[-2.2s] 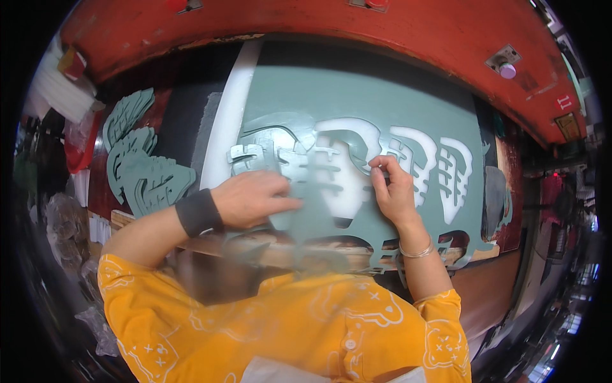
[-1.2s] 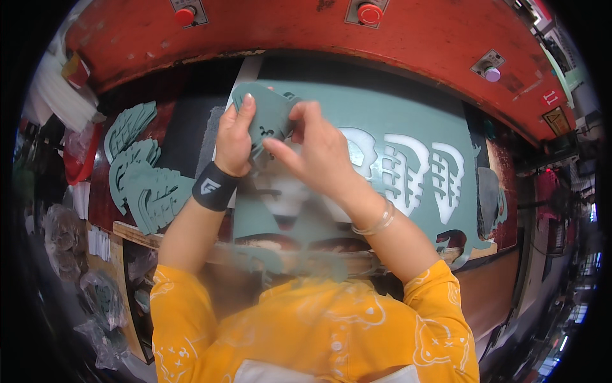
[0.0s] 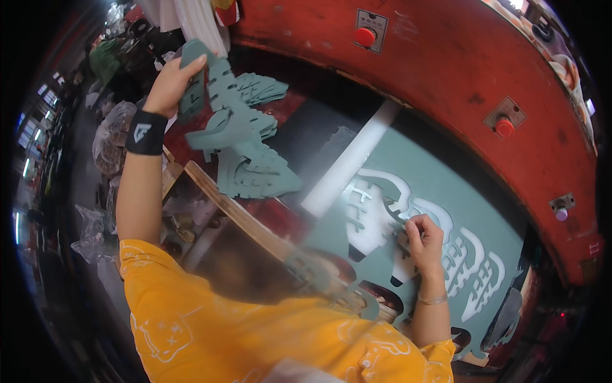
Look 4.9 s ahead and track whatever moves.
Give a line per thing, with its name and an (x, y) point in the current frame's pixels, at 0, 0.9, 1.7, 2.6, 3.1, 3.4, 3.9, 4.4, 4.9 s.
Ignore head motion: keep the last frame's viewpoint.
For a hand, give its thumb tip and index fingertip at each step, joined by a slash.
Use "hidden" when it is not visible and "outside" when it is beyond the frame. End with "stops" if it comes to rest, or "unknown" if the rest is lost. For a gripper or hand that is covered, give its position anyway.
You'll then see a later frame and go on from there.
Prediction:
grey metal cutting die: (505, 316) (505, 316) (502, 310) (454, 241) (430, 210) (393, 189) (384, 191) (363, 218) (365, 215)
large green sheet with cutouts: (421, 215) (421, 242) (421, 253) (418, 231) (408, 232) (420, 233) (416, 240) (402, 282) (415, 298)
bunch of green cut shoe pieces: (210, 91) (249, 175) stops
left hand: (206, 57)/(218, 56) (389, 198)/(400, 171) (335, 227)/(348, 197) (355, 241)/(369, 210) (343, 237)/(353, 216) (343, 238)/(350, 219) (340, 239)/(347, 221) (330, 269)/(332, 264) (324, 259)/(318, 256)
right hand: (407, 223)/(409, 225) (460, 281)/(482, 269) (489, 314)/(511, 305) (442, 266)/(463, 234) (409, 240)/(427, 210) (374, 217)/(389, 190) (387, 214)/(407, 188) (553, 277)/(560, 292) (369, 307)/(390, 293)

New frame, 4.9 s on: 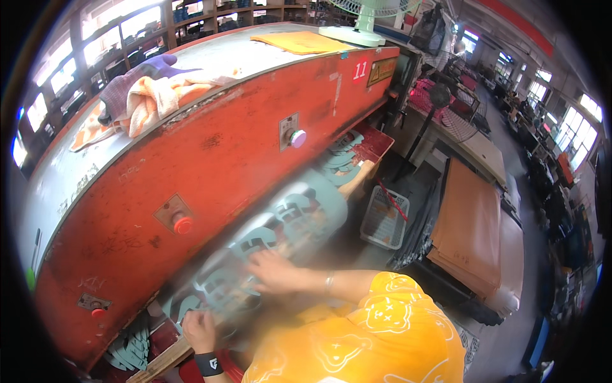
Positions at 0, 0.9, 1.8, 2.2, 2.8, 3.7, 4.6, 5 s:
grey metal cutting die: (173, 270) (168, 265) (186, 218) (199, 224) (205, 239) hidden (230, 274) (242, 265)
large green sheet with cutouts: (263, 244) (229, 246) (233, 238) (233, 238) (233, 238) (249, 239) (277, 262) (277, 262)
left hand: (207, 313)/(204, 317) (174, 299)/(174, 299) (184, 274)/(159, 263) (182, 274)/(149, 259) (237, 301)/(231, 297) (229, 293)/(221, 291) (238, 305)/(205, 289) (263, 299)/(225, 283)
right hand: (256, 287)/(244, 267) (181, 282)/(166, 246) (188, 233)/(184, 212) (206, 252)/(197, 233) (267, 108)/(291, 96) (263, 276)/(261, 259) (244, 309)/(231, 283) (259, 290)/(246, 257)

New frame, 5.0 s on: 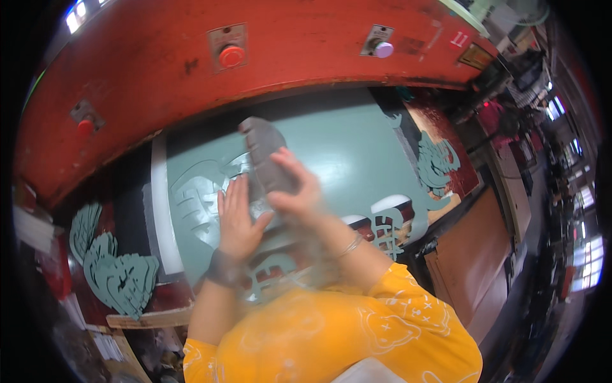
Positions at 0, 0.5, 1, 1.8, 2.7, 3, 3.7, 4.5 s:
grey metal cutting die: (268, 161) (313, 157) (315, 191) (315, 191) (314, 179) (313, 160) (358, 149) (366, 150)
large green sheet with cutouts: (296, 182) (296, 182) (293, 211) (303, 239) (300, 213) (306, 187) stops
left hand: (269, 211)/(237, 175) (265, 210)/(259, 185) (286, 253)/(286, 237) (297, 274)/(290, 259) (310, 262)/(296, 263) (315, 191)/(278, 158) (320, 204)/(306, 171) (305, 213)/(310, 206)
right hand: (272, 197)/(276, 156) (312, 194)/(310, 165) (350, 152)/(363, 129) (333, 262)/(338, 249) (321, 205)/(327, 166) (304, 205)/(307, 168) (369, 173)/(358, 147) (385, 165)/(368, 146)

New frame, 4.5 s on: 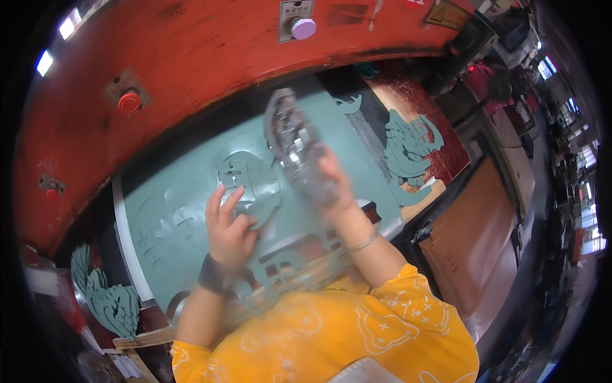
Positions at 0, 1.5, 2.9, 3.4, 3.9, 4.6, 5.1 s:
grey metal cutting die: (298, 148) (316, 136) hidden hidden (351, 214) (378, 255) (415, 249)
large green sheet with cutouts: (249, 191) (249, 191) (271, 245) (274, 233) (268, 247) (292, 266) (292, 266)
left hand: (247, 228)/(249, 221) (254, 232)/(266, 212) (249, 277)/(244, 278) (241, 271)/(237, 278) (274, 311)/(269, 314) (364, 314)/(368, 310) (386, 287)/(398, 286)
right hand: (324, 164)/(307, 141) (323, 174)/(320, 151) (362, 212)/(366, 189) (333, 240)/(334, 223) (370, 259)/(363, 237) (379, 278)/(380, 246) (425, 260)/(412, 226)

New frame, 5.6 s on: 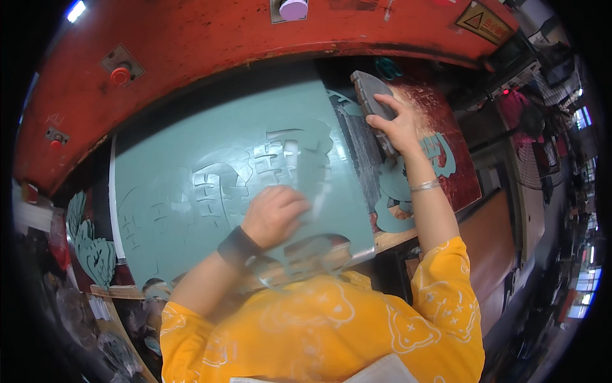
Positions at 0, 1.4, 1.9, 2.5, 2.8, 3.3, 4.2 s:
green slotted shoe piece: (428, 155) (451, 158) (446, 157) (442, 150) (442, 150) hidden hidden
green slotted shoe piece: (395, 196) (395, 196) (395, 196) (396, 192) (421, 159) (410, 172) (410, 172)
left hand: (294, 220)/(305, 207) (281, 218)/(297, 205) (283, 217)/(298, 204) (283, 216)/(299, 203) (282, 216)/(298, 203) (292, 214)/(312, 198) (318, 157)/(328, 155)
right hand: (369, 120)/(376, 98) (455, 154)/(450, 143) (396, 186)/(405, 172) (406, 192)/(399, 180) (434, 165)/(429, 158) (408, 188)/(404, 181) (320, 181)/(330, 185)

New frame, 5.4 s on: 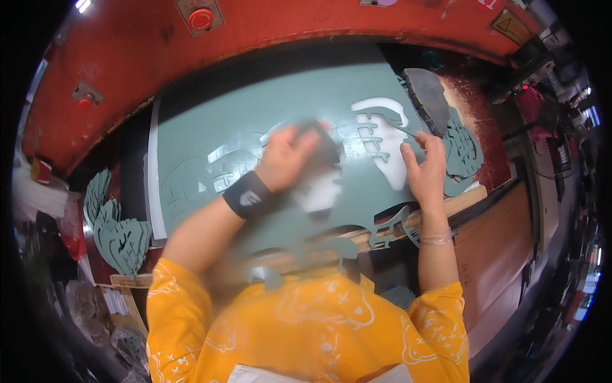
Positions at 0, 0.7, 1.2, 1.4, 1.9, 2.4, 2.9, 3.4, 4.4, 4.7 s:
bunch of green cut shoe pieces: (314, 148) (266, 83) (145, 69) (171, 105) (238, 181) (225, 167) (225, 163) (148, 97) (186, 213) (127, 163)
left hand: (317, 141)/(325, 128) (221, 48)/(241, 38) (86, 34)/(102, 9) (202, 139)/(219, 112) (257, 228)/(279, 213) (197, 151)/(215, 142) (195, 147)/(213, 137) (105, 97)/(123, 79) (209, 246)/(220, 227) (93, 151)/(100, 135)
right hand: (409, 142)/(412, 142) (341, 141)/(347, 151) (350, 138)/(356, 151) (348, 140)/(353, 150) (347, 140)/(351, 147) (336, 138)/(347, 135) (227, 225)/(245, 217) (239, 240)/(253, 232) (252, 247)/(261, 235) (255, 247)/(260, 235)

